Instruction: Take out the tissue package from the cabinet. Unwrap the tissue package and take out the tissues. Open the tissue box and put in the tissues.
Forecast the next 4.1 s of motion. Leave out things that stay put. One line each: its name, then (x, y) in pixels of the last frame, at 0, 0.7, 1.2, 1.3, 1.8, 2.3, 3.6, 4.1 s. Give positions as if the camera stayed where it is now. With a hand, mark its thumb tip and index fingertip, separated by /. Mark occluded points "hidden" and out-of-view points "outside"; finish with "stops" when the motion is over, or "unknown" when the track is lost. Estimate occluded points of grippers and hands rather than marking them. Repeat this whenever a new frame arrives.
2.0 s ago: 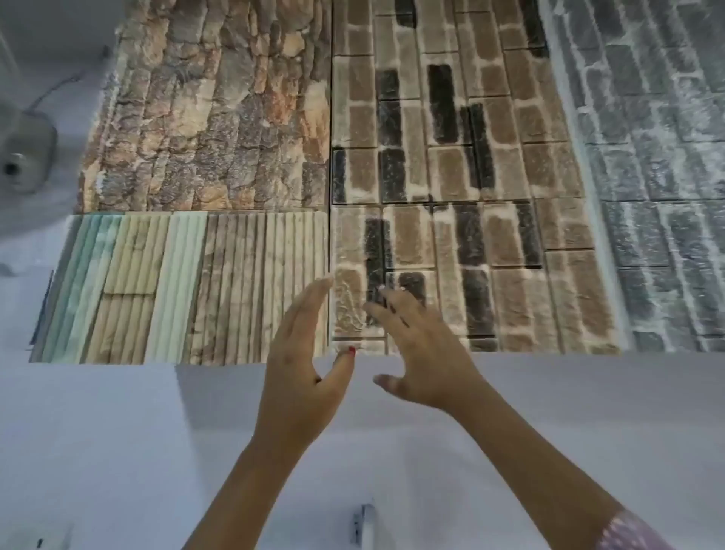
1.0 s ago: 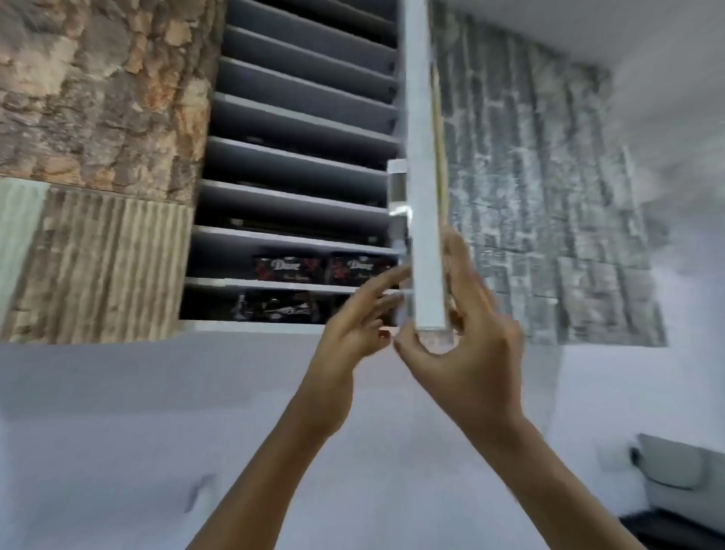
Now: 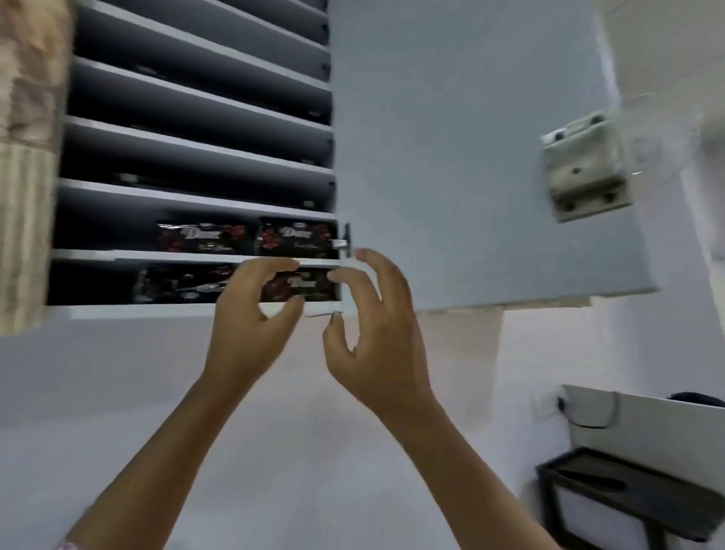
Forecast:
black and clear Dove tissue package: (183, 284) (192, 286) (206, 369) (220, 418) outside outside outside outside
left hand: (302, 295)/(306, 261) (72, 336)/(79, 308) (150, 327)/(163, 351) (200, 353)/(215, 381) outside outside outside outside
right hand: (339, 317)/(332, 275) (227, 282)/(238, 281) (184, 353)/(202, 260) (174, 387)/(176, 312) (287, 518)/(286, 468) outside outside outside

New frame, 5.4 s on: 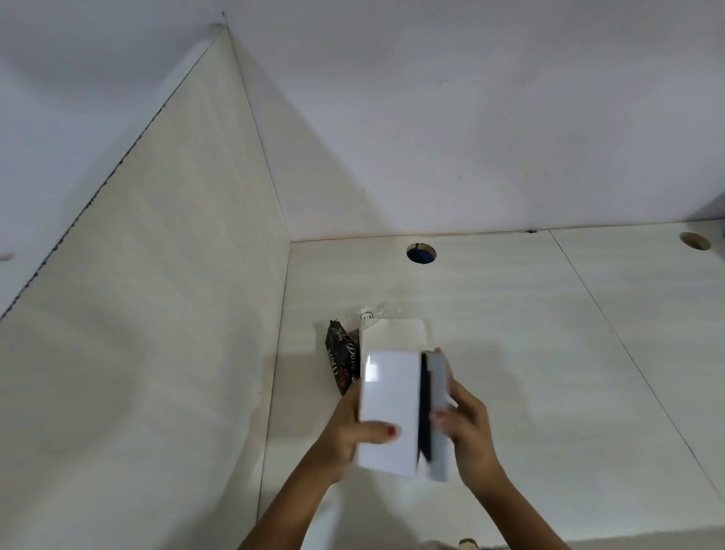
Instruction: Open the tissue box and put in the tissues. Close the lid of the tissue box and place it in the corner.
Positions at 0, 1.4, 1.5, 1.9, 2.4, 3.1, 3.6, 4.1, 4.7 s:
stack of white tissues: (394, 338) (411, 334) (412, 336) (422, 329) (340, 409) (332, 407) (339, 411) (344, 415) hidden
white plastic tissue box: (389, 413) (332, 413) (332, 413) (332, 413) (332, 413) (332, 413) (337, 413) (343, 414) (358, 427)
grey square tissue box lid: (437, 416) (472, 409) (472, 409) (472, 409) (472, 409) (472, 409) (472, 409) (480, 382) (359, 414)
left hand: (393, 446)/(400, 392) (405, 334)/(382, 342) (403, 331)/(384, 342) (403, 329)/(392, 320) (322, 411)/(316, 411) (322, 438)/(325, 391) (329, 426)/(329, 391) (297, 440)/(306, 408) (332, 428)/(323, 407)
right hand: (430, 415)/(417, 364) (427, 349)/(439, 327) (430, 352)/(441, 331) (435, 339)/(449, 315) (370, 399)/(361, 390) (350, 433)/(339, 391) (376, 404)/(365, 386) (488, 414)/(490, 418) (399, 387)/(392, 393)

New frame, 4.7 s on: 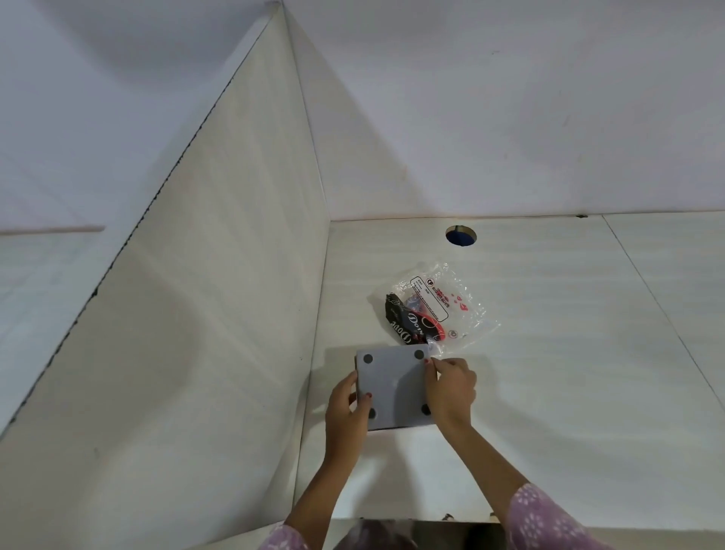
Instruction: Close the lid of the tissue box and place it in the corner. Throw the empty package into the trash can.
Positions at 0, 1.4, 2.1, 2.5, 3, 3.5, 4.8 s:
black and clear Dove tissue package: (431, 310) (431, 310) (431, 310) (431, 310) (416, 338) (495, 391) outside
white plastic tissue box: (393, 397) (373, 307) (391, 233) (387, 224) (387, 226) (387, 226) hidden
left hand: (369, 395)/(360, 375) (344, 280)/(383, 283) (361, 239)/(370, 238) (369, 239)/(369, 232) (409, 321)/(395, 293) (496, 415)/(500, 373) outside
right hand: (435, 362)/(428, 368) (405, 285)/(386, 274) (408, 229)/(404, 234) (405, 219)/(403, 233) (416, 355)/(427, 299) (494, 366)/(479, 356) outside

